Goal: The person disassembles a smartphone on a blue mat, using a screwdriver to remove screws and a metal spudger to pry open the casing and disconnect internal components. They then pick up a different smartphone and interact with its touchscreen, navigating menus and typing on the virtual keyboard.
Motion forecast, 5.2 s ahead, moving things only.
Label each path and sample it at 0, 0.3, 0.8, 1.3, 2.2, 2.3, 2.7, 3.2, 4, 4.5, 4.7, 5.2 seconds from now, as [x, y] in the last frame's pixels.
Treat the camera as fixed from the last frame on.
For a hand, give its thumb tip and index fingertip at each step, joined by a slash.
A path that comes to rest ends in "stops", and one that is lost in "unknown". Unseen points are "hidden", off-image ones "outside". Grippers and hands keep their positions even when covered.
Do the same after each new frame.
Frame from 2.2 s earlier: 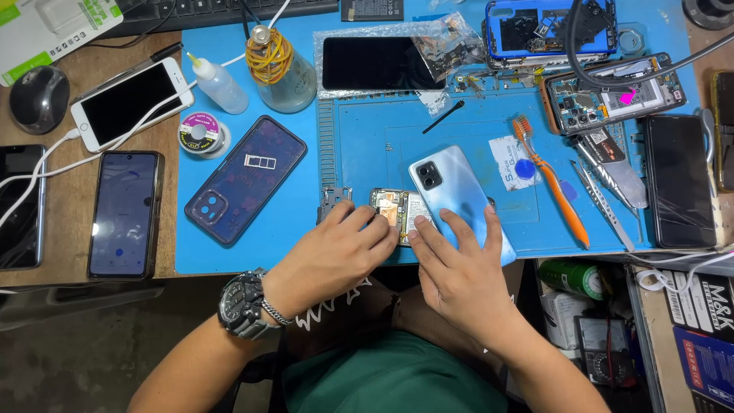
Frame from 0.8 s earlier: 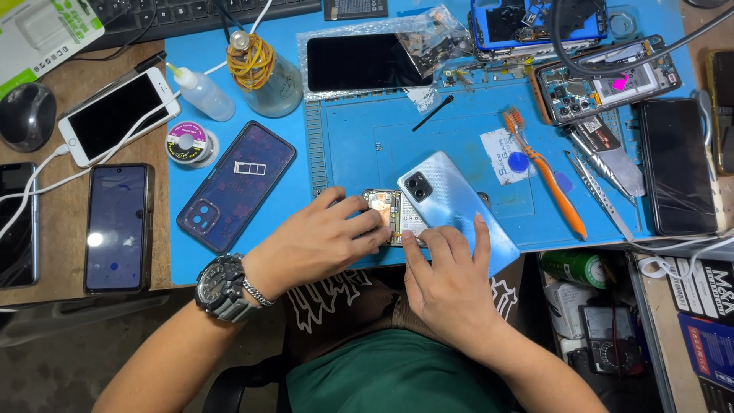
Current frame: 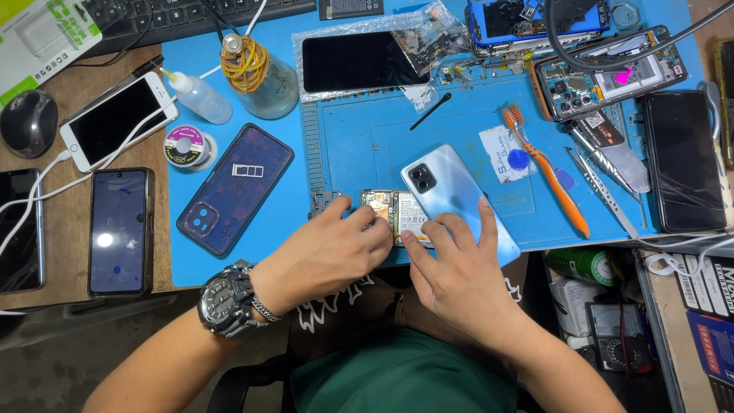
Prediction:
black plastic motherboard cover: [326, 203] [326, 203] [326, 203] [326, 203] [326, 203] [324, 207] [318, 221] [360, 226] [367, 218] [365, 217] stops
left hand: [372, 250]/[376, 244] [384, 258]/[385, 246] [371, 244]/[376, 234] [374, 248]/[378, 235] [369, 250]/[381, 230] [343, 244]/[347, 218] [312, 249]/[319, 199] [355, 253]/[372, 200] [362, 231]/[381, 201] [363, 234]/[371, 206] [363, 237]/[368, 215] [364, 239]/[357, 225]
right hand: [415, 253]/[406, 237] [411, 250]/[404, 235] [411, 253]/[397, 236] [410, 256]/[398, 235] [410, 251]/[421, 219] [411, 254]/[430, 219] [401, 257]/[417, 221] [428, 261]/[442, 231] [386, 245]/[377, 227] [376, 238]/[370, 215] [379, 240]/[374, 220] [381, 238]/[376, 216]

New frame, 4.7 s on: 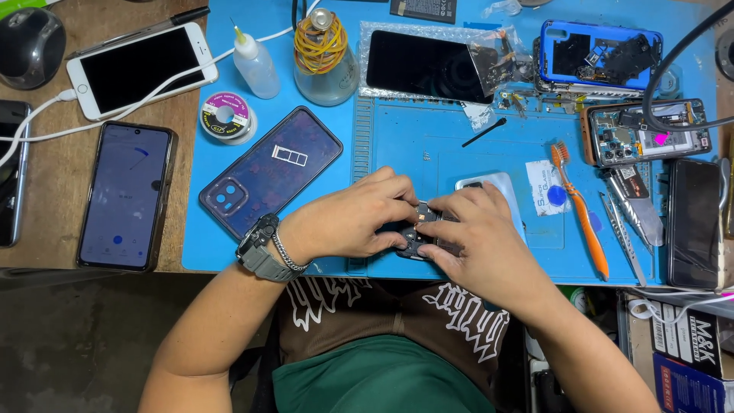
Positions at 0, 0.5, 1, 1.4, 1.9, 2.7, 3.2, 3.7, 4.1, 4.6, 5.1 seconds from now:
left hand: [407, 249]/[414, 227] [412, 252]/[407, 236] [404, 252]/[404, 244] [402, 256]/[402, 248] [406, 254]/[402, 243] [407, 256]/[405, 240] [406, 255]/[401, 248] [406, 254]/[419, 229] [419, 252]/[419, 240] [422, 251]/[439, 218] [417, 255]/[435, 235]
right hand: [419, 254]/[418, 233] [423, 253]/[421, 229] [424, 250]/[426, 230] [430, 257]/[428, 228] [430, 256]/[418, 230] [433, 260]/[419, 225] [441, 260]/[430, 219] [449, 259]/[424, 228] [445, 268]/[425, 239] [443, 275]/[423, 254] [650, 223]/[643, 200]

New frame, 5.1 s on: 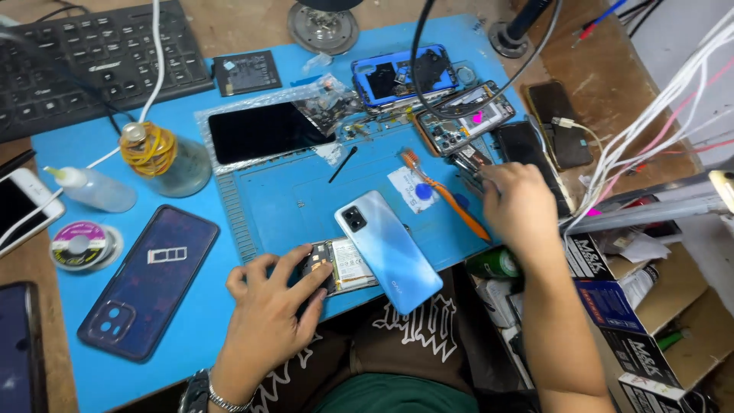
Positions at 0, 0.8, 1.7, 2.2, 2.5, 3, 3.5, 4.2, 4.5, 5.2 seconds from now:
dark precision screwdriver: [470, 170] [329, 165] [291, 201] [319, 163] [315, 167] [304, 209] [302, 219] [309, 206] [311, 209] [297, 232]
left hand: [320, 296]/[329, 271] [313, 296]/[317, 279] [267, 256]/[263, 249] [264, 246]/[265, 247] [257, 251]/[262, 244] [262, 255]/[263, 246] [266, 256]/[265, 251] [270, 255]/[261, 239] [295, 269]/[294, 245] [296, 272]/[285, 233]
right hand: [494, 186]/[483, 171] [324, 177]/[341, 119] [286, 220]/[291, 160] [314, 174]/[322, 119] [311, 179]/[324, 119] [303, 226]/[321, 168] [300, 236]/[317, 182] [310, 221]/[316, 169] [312, 227]/[309, 176] [296, 238]/[278, 225]

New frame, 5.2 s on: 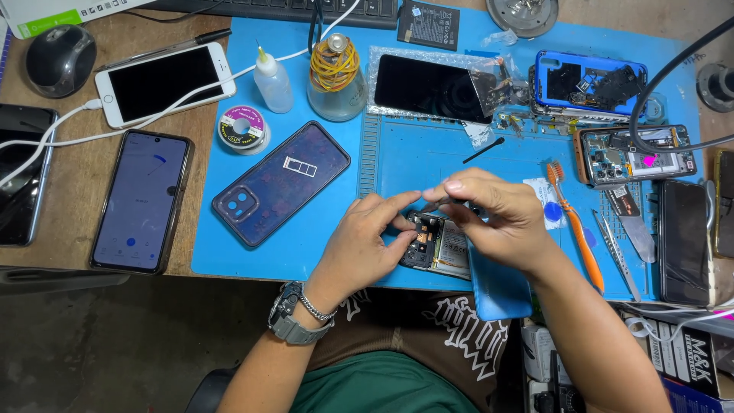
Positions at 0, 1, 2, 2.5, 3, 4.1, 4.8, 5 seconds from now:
dark precision screwdriver: [445, 201] [440, 190] [438, 198] [434, 213] [437, 210] [473, 213] stops
left hand: [409, 236]/[421, 196] [411, 236]/[407, 224] [403, 223]/[406, 198] [408, 225]/[405, 195] [412, 230]/[409, 197] [422, 237]/[417, 207] [396, 211]/[394, 215] [395, 205]/[389, 215]
right hand: [436, 205]/[437, 186] [428, 200]/[436, 171] [430, 209]/[436, 175] [431, 221]/[444, 187] [432, 220]/[446, 181] [465, 218]/[470, 195] stops

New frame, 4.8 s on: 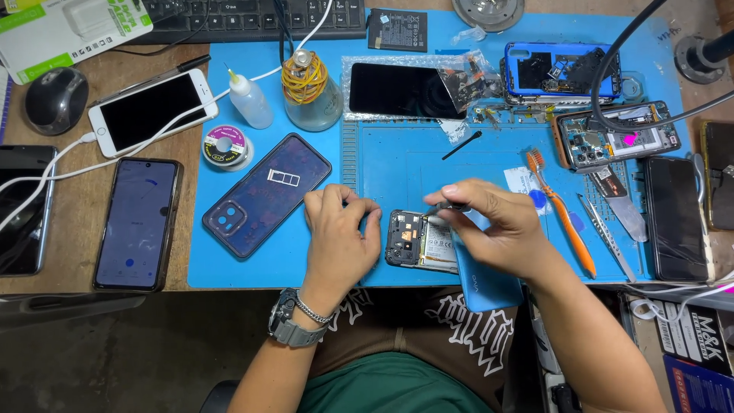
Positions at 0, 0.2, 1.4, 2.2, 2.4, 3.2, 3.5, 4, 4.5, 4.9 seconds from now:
dark precision screwdriver: [446, 206] [444, 207] [440, 205] [430, 212] [431, 210] [448, 222] [439, 234] [434, 231] [433, 229] [436, 225]
left hand: [376, 212]/[375, 216] [372, 206]/[369, 216] [396, 228]/[392, 229] [399, 230]/[393, 231] [399, 231]/[395, 232] [414, 261]/[404, 219] [350, 206]/[362, 196] [379, 203]/[377, 204] [387, 238]/[376, 246] [385, 235]/[391, 236]
right hand: [439, 211]/[440, 187] [435, 212]/[438, 190] [433, 209]/[436, 181] [424, 222]/[438, 186] [431, 220]/[449, 179] [447, 230]/[457, 194] [442, 239]/[440, 218] [432, 238]/[426, 221] [428, 239]/[423, 219] [429, 235]/[428, 208]

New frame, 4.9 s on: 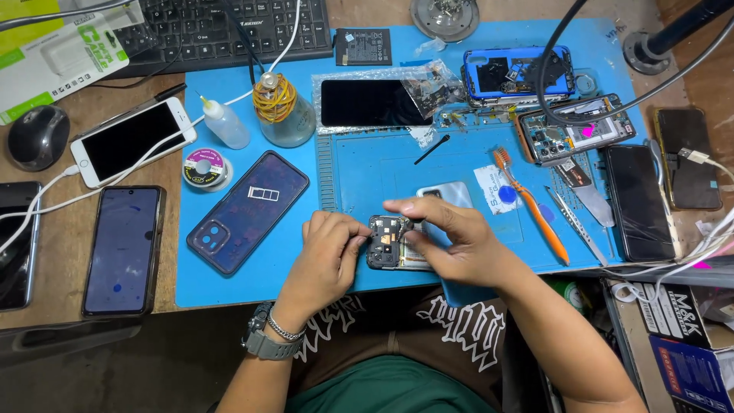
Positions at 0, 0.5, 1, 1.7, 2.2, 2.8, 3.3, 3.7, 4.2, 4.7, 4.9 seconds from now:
dark precision screwdriver: [406, 223] [398, 231] [391, 230] [389, 214] [383, 215] [375, 234] [368, 228] [369, 226] [377, 224] [383, 221] [385, 216]
left hand: [363, 237]/[369, 238] [371, 244]/[365, 244] [374, 249]/[366, 247] [378, 255]/[365, 223] [329, 226]/[334, 206] [341, 220]/[344, 222] [339, 221]/[341, 230] [339, 227]/[338, 229] [339, 221]/[341, 219] [349, 229]/[351, 236] [356, 229]/[357, 214]
right hand: [401, 233]/[396, 207] [396, 238]/[384, 214] [387, 244]/[396, 204] [387, 224]/[388, 187] [385, 221]/[381, 182] [372, 233]/[361, 220] [368, 233]/[355, 208] [371, 231]/[355, 211] [379, 229]/[366, 205] [382, 227]/[379, 200] [386, 222]/[384, 191]

